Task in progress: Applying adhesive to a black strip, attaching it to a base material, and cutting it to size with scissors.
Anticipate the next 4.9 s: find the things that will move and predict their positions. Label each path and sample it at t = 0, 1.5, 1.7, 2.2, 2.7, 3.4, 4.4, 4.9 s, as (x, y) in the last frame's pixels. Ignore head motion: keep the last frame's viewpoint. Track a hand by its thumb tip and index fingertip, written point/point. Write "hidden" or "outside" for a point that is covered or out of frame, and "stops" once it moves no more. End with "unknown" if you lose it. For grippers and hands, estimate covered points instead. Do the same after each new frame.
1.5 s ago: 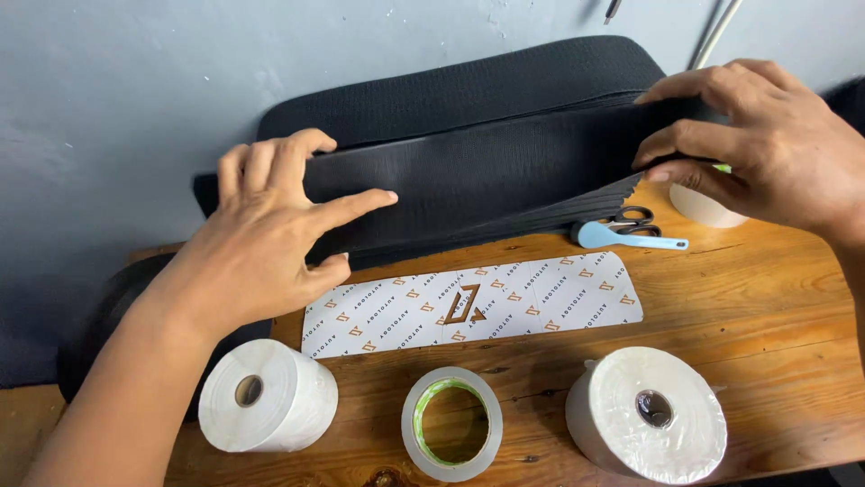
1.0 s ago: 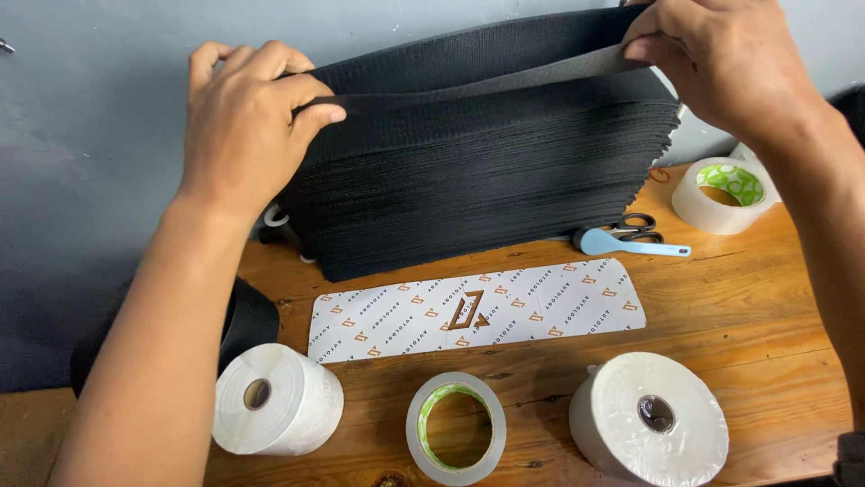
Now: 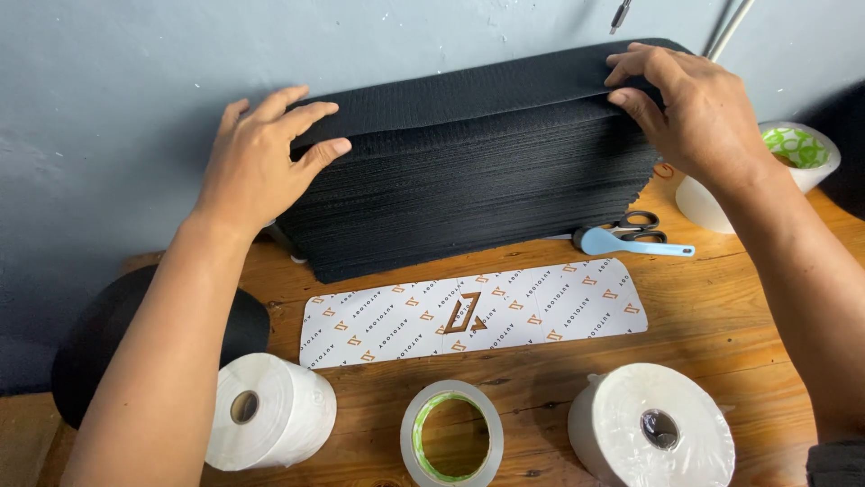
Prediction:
black fabric strip: (473, 95) (468, 96) (470, 97) (477, 95) (470, 97) (479, 99) (446, 99) (444, 87)
left hand: (343, 146)/(332, 107) (313, 162)/(284, 109) (312, 165)/(284, 111) (310, 165)/(286, 115) (307, 169)/(280, 108) (347, 188)/(322, 101) (244, 131)/(258, 132) (248, 119)/(221, 172)
right hand: (615, 93)/(620, 76) (646, 104)/(637, 65) (644, 106)/(638, 69) (646, 105)/(646, 62) (646, 108)/(639, 50) (703, 483)/(630, 385) (624, 108)/(615, 67) (619, 101)/(599, 70)

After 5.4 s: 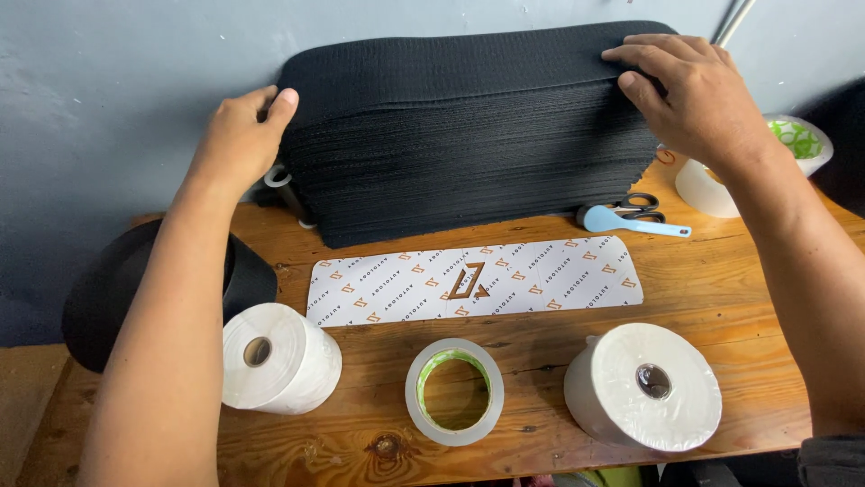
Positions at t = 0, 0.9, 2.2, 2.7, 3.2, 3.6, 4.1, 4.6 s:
large plastic-wrapped white roll: (643, 387) (643, 387) (726, 275) (692, 183) (642, 48) stops
clear tape roll with green core: (454, 391) (454, 391) (454, 391) (454, 391) (454, 391) (455, 384) (464, 104) (481, 57)
left hand: (290, 93)/(289, 97) (290, 99)/(283, 81) (404, 423)/(381, 336) (431, 442)/(400, 345) (453, 456)/(411, 348) (480, 442)/(436, 360) (504, 164)/(424, 61) (495, 90)/outside
right hand: (625, 78)/(606, 55) (611, 100)/(628, 43) (737, 352)/(806, 260) unknown

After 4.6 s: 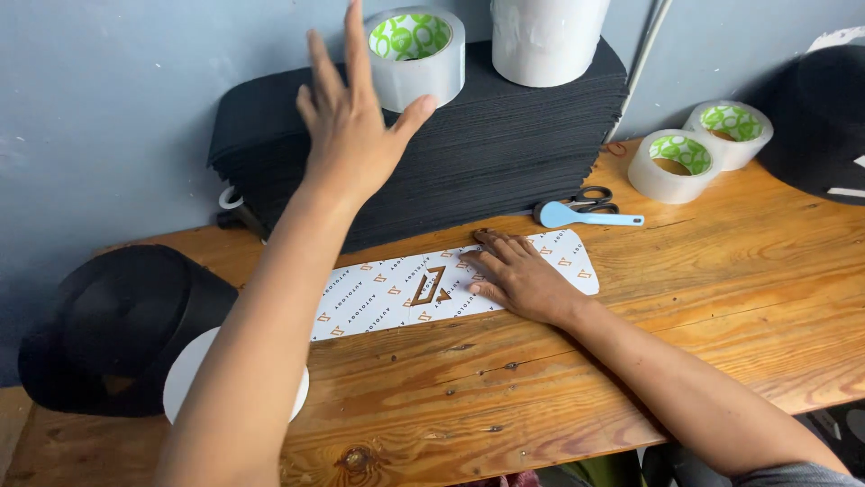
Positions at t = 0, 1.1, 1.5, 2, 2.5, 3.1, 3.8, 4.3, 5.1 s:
smaller white label roll: (203, 372) (79, 201) (266, 60) (283, 112) stops
white logo-printed template card: (435, 285) (435, 285) (435, 285) (435, 285) (435, 285) (435, 305) (461, 254) (453, 258) (438, 245)
roll of black strip: (126, 327) (126, 327) (126, 327) (126, 327) (126, 327) (112, 347) (108, 363) (175, 325) (187, 308)
left hand: (427, 101)/(345, 13) (168, 240)/outside (303, 34)/outside (377, 276)/(362, 230) (204, 329)/(161, 291) (217, 310)/(202, 269) (389, 358)/(405, 339) (454, 275)/(449, 260) (333, 296)/(322, 282)
right hand: (472, 289)/(465, 254) (476, 282)/(472, 248) (479, 282)/(475, 247) (481, 282)/(484, 250) (482, 283)/(475, 251) (487, 297)/(485, 258) (519, 225)/(525, 219) (510, 242)/(519, 251) (516, 237)/(517, 226)

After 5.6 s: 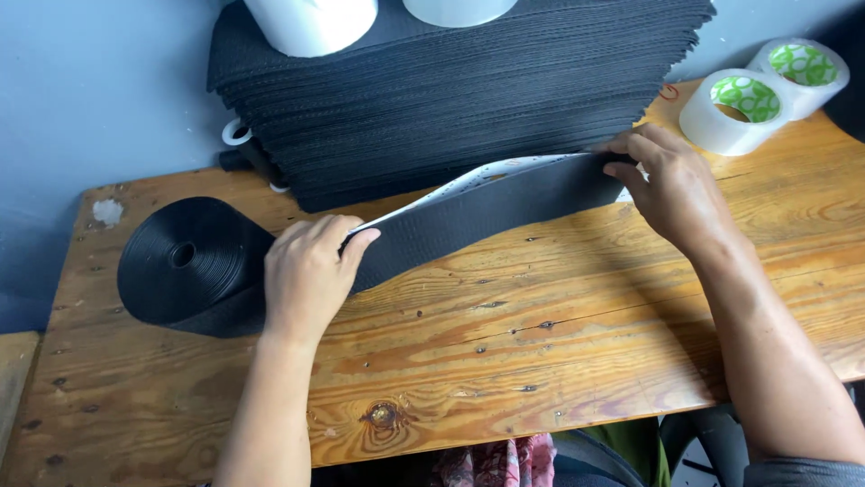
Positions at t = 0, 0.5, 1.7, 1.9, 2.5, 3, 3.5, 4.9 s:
white logo-printed template card: (487, 172) (469, 190) (478, 183) (479, 181) (479, 186) (472, 178) stops
roll of black strip: (193, 265) (169, 266) (171, 269) (175, 267) (171, 270) (169, 268) (174, 265) (170, 255)
left hand: (374, 232)/(359, 232) (275, 212)/(287, 232) (353, 247)/(325, 245) (343, 251)/(320, 246) (332, 253)/(306, 249) (324, 248)/(296, 242) (329, 240)/(305, 237) (293, 225)/(284, 220)
right hand: (608, 168)/(602, 151) (626, 158)/(620, 147) (634, 158)/(635, 139) (640, 155)/(641, 141) (647, 153)/(656, 144) (654, 145)/(656, 133) (662, 141)/(673, 131) (668, 143)/(676, 135)

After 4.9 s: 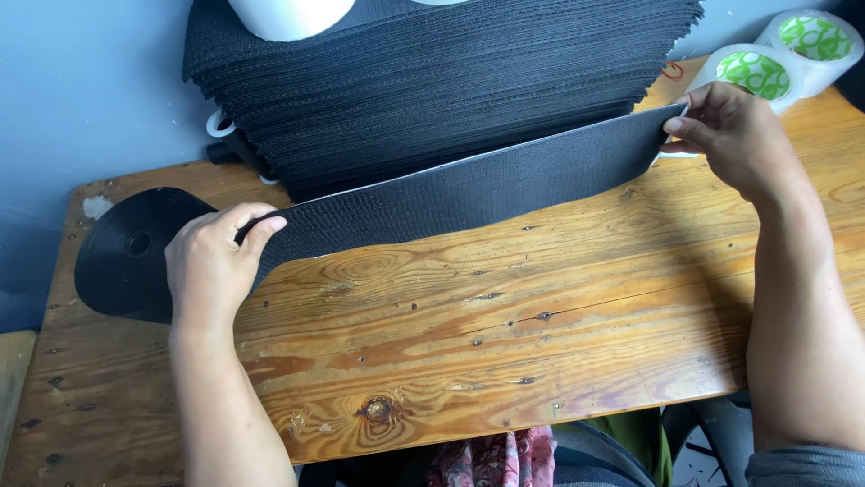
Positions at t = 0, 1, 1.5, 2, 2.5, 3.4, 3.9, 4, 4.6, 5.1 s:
left hand: (279, 218)/(271, 213) (285, 220)/(284, 213) (287, 217)/(283, 214) (285, 217)/(283, 213) (292, 220)/(287, 218) (288, 219)/(285, 218) stops
right hand: (669, 123)/(677, 115) (679, 120)/(689, 118) (677, 127)/(693, 129) (683, 127)/(699, 124) (691, 122)/(706, 120) (691, 122)/(702, 121) (696, 123)/(706, 123) (697, 123)/(707, 123) (701, 119)/(715, 125) (702, 117)/(715, 123)

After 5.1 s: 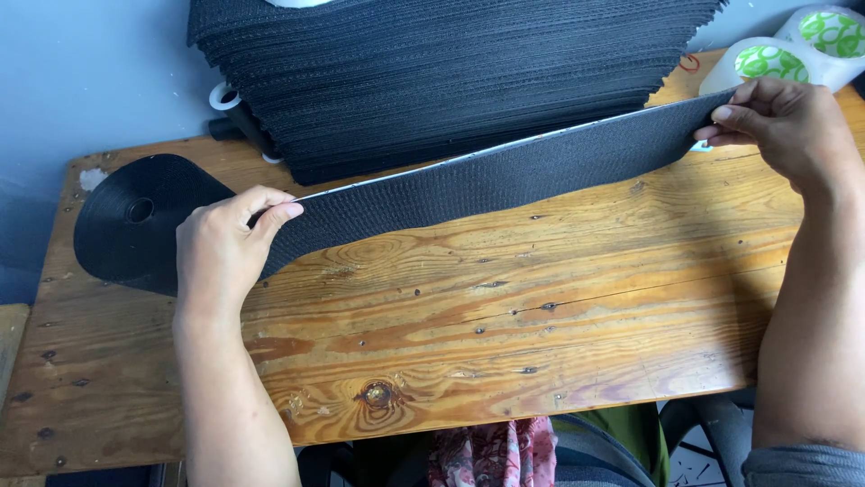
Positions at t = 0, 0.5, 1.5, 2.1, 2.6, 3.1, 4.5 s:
left hand: (295, 204)/(289, 204) (294, 204)/(290, 203) (300, 209)/(294, 213) (300, 206)/(293, 211) (299, 203)/(292, 211) (298, 192)/(296, 197) (285, 189)/(285, 198)

